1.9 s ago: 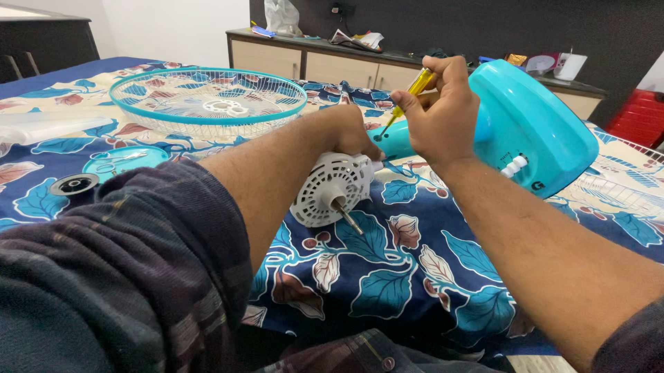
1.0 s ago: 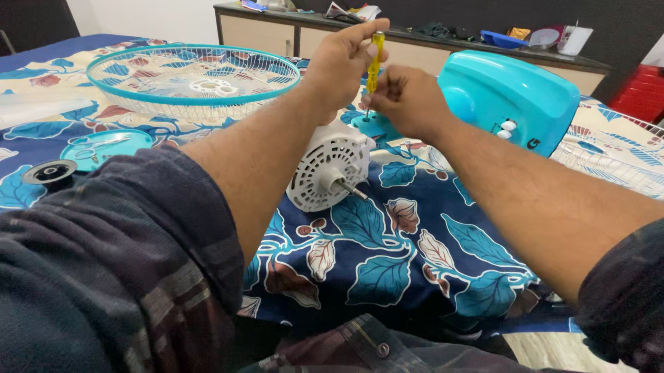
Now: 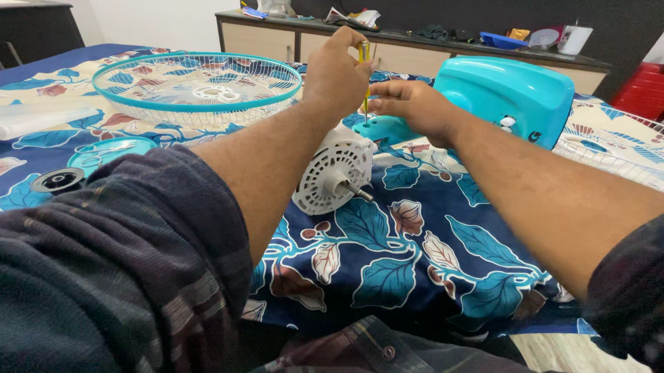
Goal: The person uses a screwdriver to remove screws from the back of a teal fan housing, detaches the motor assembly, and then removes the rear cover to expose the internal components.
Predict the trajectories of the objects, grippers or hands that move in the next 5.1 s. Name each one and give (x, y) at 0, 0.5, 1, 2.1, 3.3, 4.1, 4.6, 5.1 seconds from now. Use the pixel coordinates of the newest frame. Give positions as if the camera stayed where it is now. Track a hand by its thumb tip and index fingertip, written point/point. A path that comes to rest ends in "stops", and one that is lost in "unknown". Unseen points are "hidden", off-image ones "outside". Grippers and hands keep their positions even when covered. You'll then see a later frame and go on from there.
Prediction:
left hand: (374, 63)/(363, 44) (373, 70)/(363, 52) (377, 65)/(384, 54) (386, 69)/(362, 62) (379, 57)/(380, 46) (387, 45)/(383, 47) (383, 57)/(381, 51) (378, 54)/(375, 50)
right hand: (375, 108)/(365, 100) (361, 98)/(363, 99) (362, 96)/(362, 103) (365, 101)/(360, 98) (376, 91)/(360, 105) stops

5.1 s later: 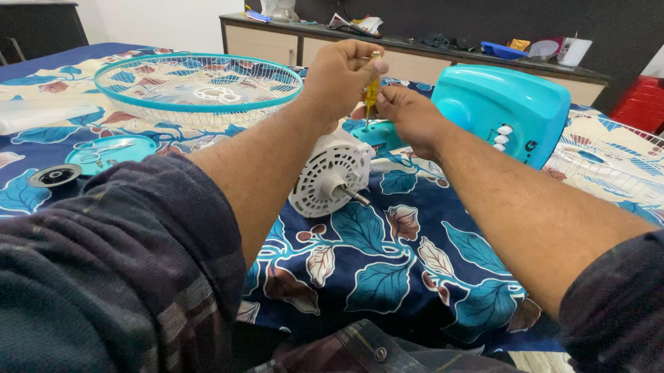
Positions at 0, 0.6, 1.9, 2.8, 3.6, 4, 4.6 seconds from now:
yellow screwdriver: (371, 88) (372, 88) (338, 35) (364, 110) (367, 110) (366, 109) (360, 44)
left hand: (380, 59)/(378, 56) (381, 67)/(382, 52) (355, 24)/(348, 43) (365, 126)/(361, 119) (352, 122)/(362, 111) (355, 123)/(359, 115) (367, 50)/(364, 47)
right hand: (377, 97)/(358, 104) (372, 99)/(357, 107) (410, 110)/(435, 115) (385, 134)/(360, 147) (384, 144)/(363, 147) stops

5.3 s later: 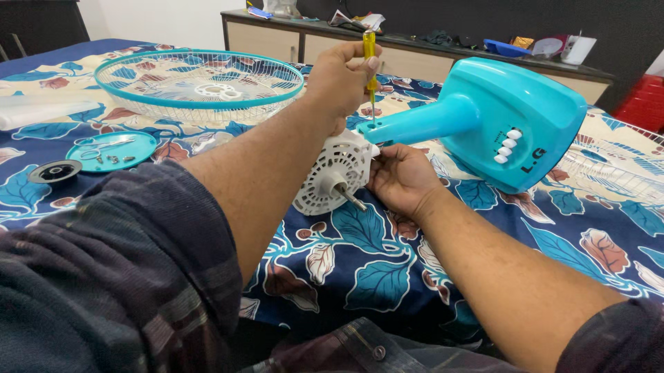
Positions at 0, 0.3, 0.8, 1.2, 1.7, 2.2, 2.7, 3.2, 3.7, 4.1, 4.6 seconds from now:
yellow screwdriver: (370, 73) (370, 78) (364, 66) (359, 57) (354, 59) (358, 64) (354, 61) (366, 65) (363, 54) (356, 56) (252, 67)
left hand: (378, 60)/(380, 53) (379, 67)/(381, 61) (377, 68)/(378, 43) (369, 65)/(359, 45) (361, 65)/(360, 44) (369, 60)/(357, 52) (369, 59)/(365, 40) (380, 69)/(370, 43) (372, 53)/(358, 49) (364, 57)/(348, 54) (240, 45)/(231, 47)
right hand: (382, 146)/(364, 142) (382, 145)/(362, 143) (382, 146)/(364, 143) (382, 147)/(362, 144) (377, 156)/(358, 146) (373, 153)/(356, 148) (374, 154)/(355, 152) (374, 155)/(354, 151) (374, 154)/(354, 153) (375, 152)/(357, 147) (381, 149)/(362, 143)

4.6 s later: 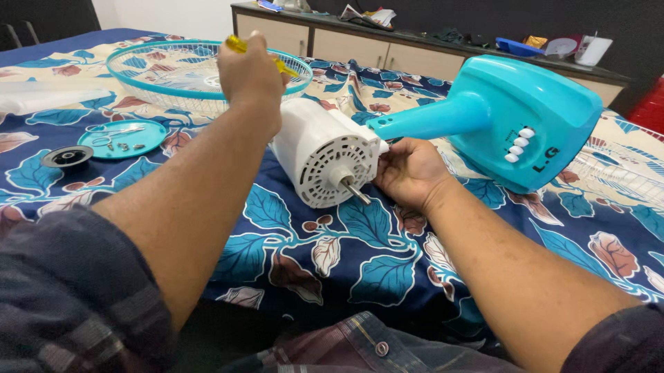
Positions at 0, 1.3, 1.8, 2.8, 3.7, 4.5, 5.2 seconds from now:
yellow screwdriver: (265, 58) hidden hidden (192, 153) stops
left hand: (254, 35)/(244, 37) (231, 120)/(217, 117) (359, 98)/(348, 87) (320, 60)/(318, 65) (242, 108)/(240, 123) stops
right hand: (391, 145)/(371, 138) (388, 120)/(366, 138) (396, 115)/(365, 138) (384, 144)/(367, 144) (374, 177)/(367, 177) (374, 180)/(371, 177) (366, 184)/(357, 178)

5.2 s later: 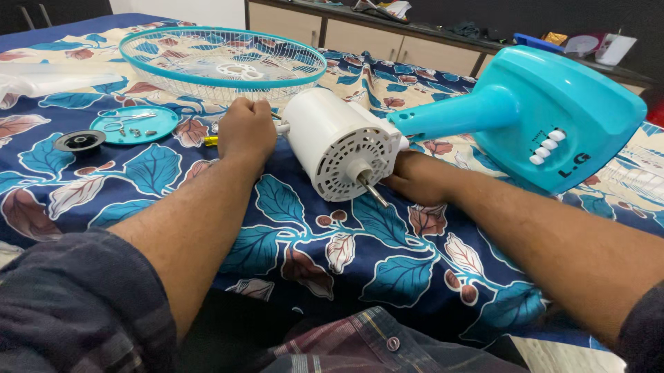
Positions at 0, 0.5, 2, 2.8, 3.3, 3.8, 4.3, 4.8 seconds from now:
small metal nut: hidden hidden (206, 198) (248, 154) (197, 139) (193, 153) stops
left hand: (262, 100)/(258, 114) (260, 102)/(256, 115) (172, 136)/(171, 130) (248, 143)/(269, 141) (198, 139)/(193, 136) (164, 134)/(167, 124) (349, 184)/(319, 92) (317, 159)/(320, 94)
right hand: (382, 180)/(373, 173) (403, 168)/(404, 158) (220, 201)/(231, 193) (261, 177)/(264, 163) (410, 148)/(415, 138) (647, 128)/(630, 130) (554, 165)/(563, 153) (561, 168)/(580, 151)

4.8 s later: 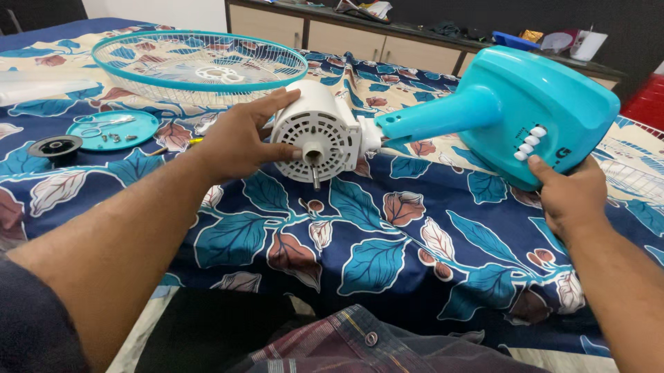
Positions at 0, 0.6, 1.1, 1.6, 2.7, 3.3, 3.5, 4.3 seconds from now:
teal fan base: (517, 114) (544, 122) (555, 127) (555, 124) (584, 131) (589, 126) (584, 127) (579, 126)
white motor cable: hidden (401, 166) (401, 166) (401, 166) (401, 166) (439, 187) (435, 188) (411, 204)
left hand: (295, 159)/(296, 95) (282, 134)/(280, 96) (284, 128)/(267, 103) (308, 164)/(285, 93) (361, 155)/(358, 148) (421, 208)/(412, 190) (419, 200)/(405, 197) (412, 165)/(391, 158)
right hand: (532, 159)/(548, 142) (577, 158)/(618, 148) (592, 172)/(648, 158) (466, 170)/(478, 143) (448, 182)/(454, 172) (456, 185)/(450, 171) (457, 181)/(455, 173) (460, 182)/(457, 173)

